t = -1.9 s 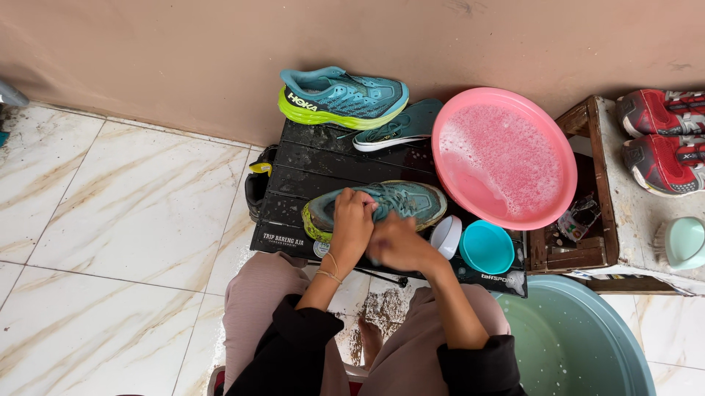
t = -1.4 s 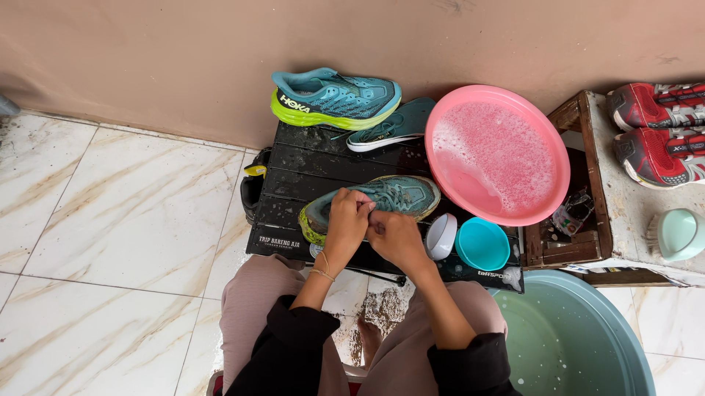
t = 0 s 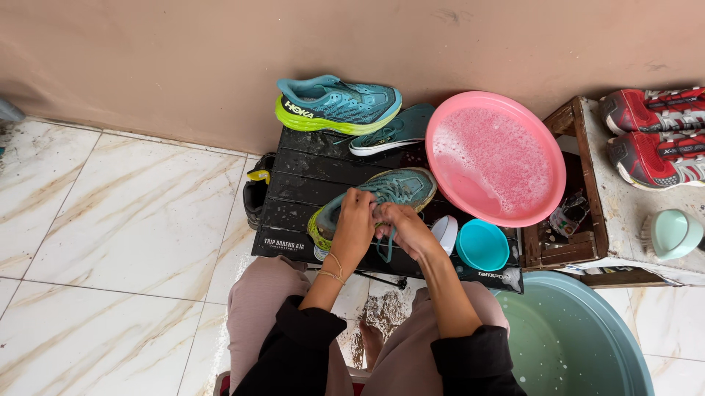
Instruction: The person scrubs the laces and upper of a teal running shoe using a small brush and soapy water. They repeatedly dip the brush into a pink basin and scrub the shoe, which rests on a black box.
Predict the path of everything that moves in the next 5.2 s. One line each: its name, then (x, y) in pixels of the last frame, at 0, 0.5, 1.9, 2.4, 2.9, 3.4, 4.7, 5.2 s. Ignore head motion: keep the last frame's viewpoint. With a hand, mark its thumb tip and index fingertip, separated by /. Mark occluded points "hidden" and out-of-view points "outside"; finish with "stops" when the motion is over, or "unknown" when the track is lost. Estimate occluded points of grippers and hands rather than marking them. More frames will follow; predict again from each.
left hand: (376, 205)/(372, 208) (376, 204)/(373, 212) (381, 202)/(376, 198) (377, 192)/(373, 192) (376, 188)/(374, 199) (368, 190)/(366, 194) (363, 198)/(365, 205) (365, 197)/(365, 205)
right hand: (382, 207)/(379, 220) (402, 199)/(402, 190) (400, 200)/(394, 196) (386, 213)/(381, 217) (386, 204)/(388, 202) (382, 206)/(384, 206) (383, 212)/(378, 216) (384, 210)/(384, 213)

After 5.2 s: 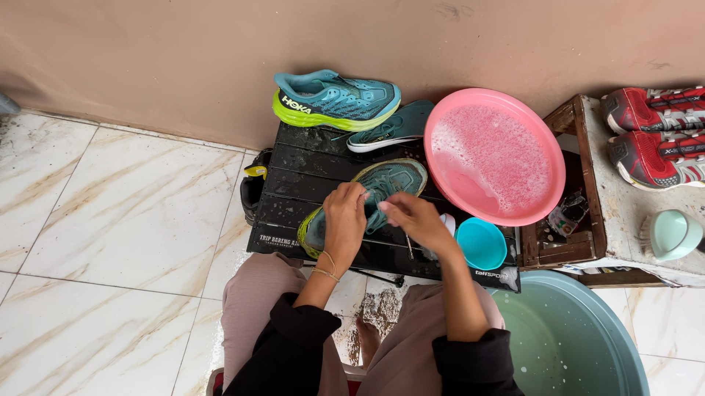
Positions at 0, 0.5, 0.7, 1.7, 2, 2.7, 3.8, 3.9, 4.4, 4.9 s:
left hand: (364, 193)/(363, 202) (360, 192)/(362, 199) (363, 195)/(363, 203) (380, 213)/(374, 216) (379, 216)/(381, 216) (379, 214)/(386, 208) (379, 190)/(372, 200) (377, 184)/(376, 196) (390, 199)/(383, 198) (389, 182)/(380, 190)
right hand: (382, 207)/(383, 209) (396, 238)/(395, 244) (378, 204)/(382, 207) (381, 201)/(382, 202) (380, 203)/(383, 205) (384, 199)/(385, 201) (390, 188)/(381, 182) (387, 203)/(381, 187) (389, 178)/(386, 179) (387, 186)/(380, 188)

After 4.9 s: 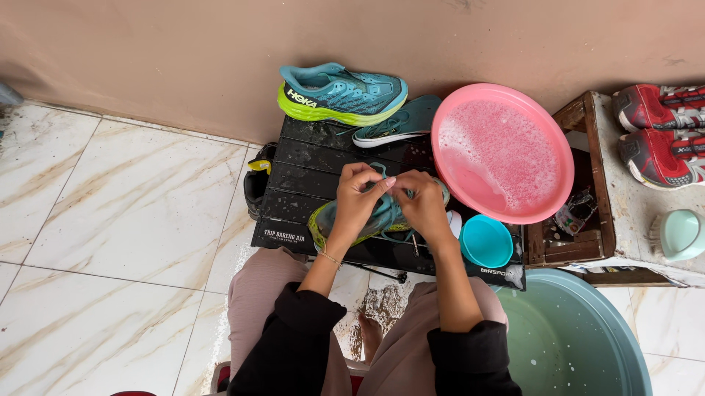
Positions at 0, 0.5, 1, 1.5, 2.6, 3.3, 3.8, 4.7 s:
left hand: (393, 178)/(384, 185) (387, 179)/(382, 190) (395, 195)/(384, 195) (382, 205)/(374, 196) (398, 233)/(416, 219) (365, 196)/(362, 188) (383, 194)/(391, 184) (368, 205)/(377, 198)
right hand: (391, 181)/(384, 183) (394, 181)/(390, 169) (410, 164)/(406, 162) (426, 192)/(428, 178) (388, 191)/(395, 194) (373, 216)/(374, 192) (381, 195)/(382, 194) (429, 173)/(425, 166)

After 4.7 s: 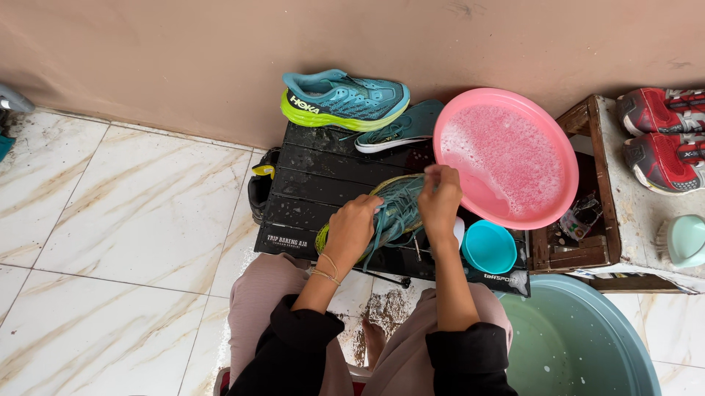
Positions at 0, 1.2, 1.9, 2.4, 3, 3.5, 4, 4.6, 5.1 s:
left hand: (372, 210)/(381, 203) (369, 208)/(378, 203) (369, 211)/(380, 206) (372, 214)/(385, 209) (388, 226)/(386, 210) (380, 199)/(377, 203) (374, 223)/(374, 216) (382, 222)/(380, 217) (379, 218)/(382, 208)
right hand: (432, 178)/(429, 171) (420, 182)/(426, 156) (407, 198)/(393, 179) (388, 197)/(386, 196) (416, 210)/(412, 199) (392, 217)/(392, 216) (403, 196)/(403, 202) (391, 219)/(394, 225) (398, 206)/(398, 215)

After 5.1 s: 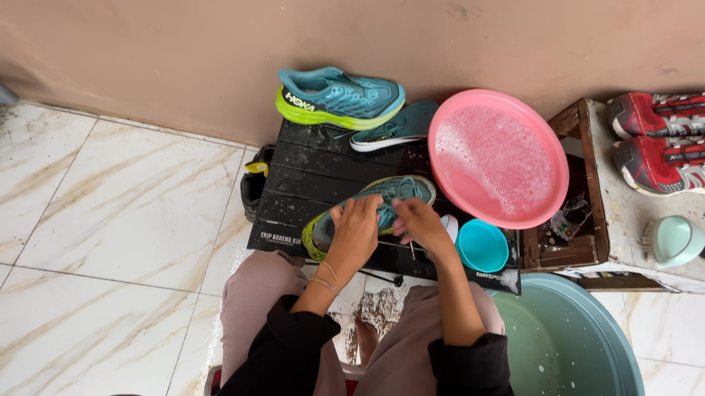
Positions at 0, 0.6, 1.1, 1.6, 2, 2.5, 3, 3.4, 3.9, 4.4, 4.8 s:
left hand: (376, 216)/(379, 205) (379, 214)/(380, 207) (378, 228)/(381, 223) (373, 218)/(372, 215) (374, 222)/(374, 214) (374, 213)/(371, 211) (379, 213)/(374, 214) (380, 210)/(376, 211) (382, 211)/(374, 213) (389, 234)/(384, 232) (386, 222)/(381, 224)
right hand: (394, 204)/(394, 213) (383, 231)/(385, 225) (399, 211)/(393, 218) (406, 201)/(400, 205) (427, 193)/(429, 203) (384, 216)/(385, 221) (386, 233)/(395, 222) (388, 211)/(385, 223) (413, 208)/(413, 216) (389, 212)/(392, 210) (396, 213)/(397, 211)

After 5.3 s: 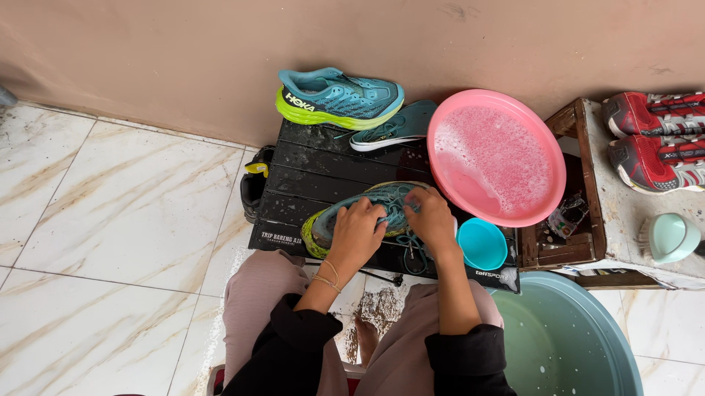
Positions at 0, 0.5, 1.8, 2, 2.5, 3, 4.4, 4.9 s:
right hand: (407, 209)/(408, 203) (404, 209)/(404, 216) (402, 183)/(401, 197) (395, 210)/(399, 212) (401, 194)/(396, 194) (430, 176)/(423, 178) (450, 177)/(445, 177) (393, 202)/(395, 209)

